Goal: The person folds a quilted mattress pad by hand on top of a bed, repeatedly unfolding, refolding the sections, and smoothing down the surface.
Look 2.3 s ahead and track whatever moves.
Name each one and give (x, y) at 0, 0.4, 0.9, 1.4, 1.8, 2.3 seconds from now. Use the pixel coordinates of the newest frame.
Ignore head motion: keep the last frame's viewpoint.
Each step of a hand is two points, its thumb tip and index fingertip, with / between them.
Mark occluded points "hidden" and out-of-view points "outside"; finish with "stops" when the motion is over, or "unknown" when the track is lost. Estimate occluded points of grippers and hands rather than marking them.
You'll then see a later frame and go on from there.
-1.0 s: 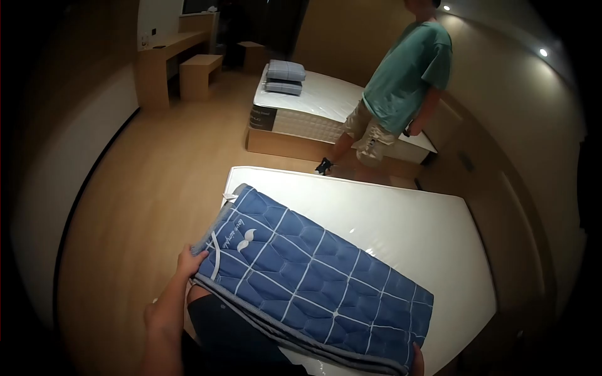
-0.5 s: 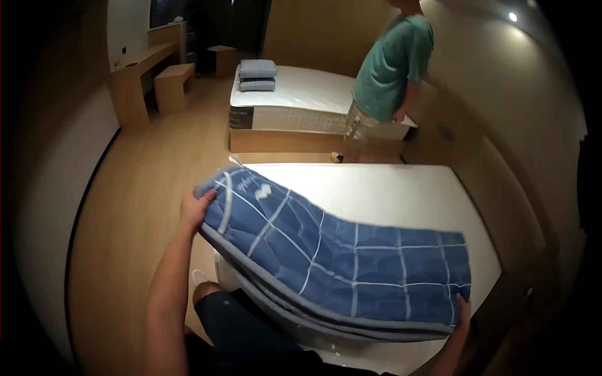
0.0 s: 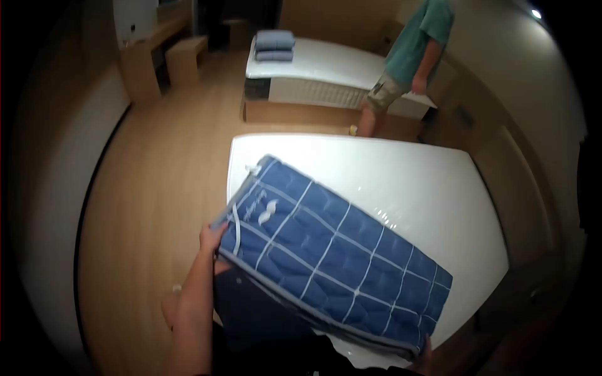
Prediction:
blue checked quilted mattress pad: (329, 260) (320, 264) (290, 239) (270, 218) (263, 217) (270, 227)
left hand: (227, 224)/(219, 225) (224, 228)/(219, 227) (225, 230)/(215, 228) (208, 226)/(201, 221) (221, 237)/(200, 226) (193, 227)/(198, 231)
right hand: (422, 336)/(422, 329) (455, 312)/(455, 309) (263, 204)/(260, 187) (214, 228)/(217, 208) (226, 237)/(218, 220) (341, 210)/(356, 194)

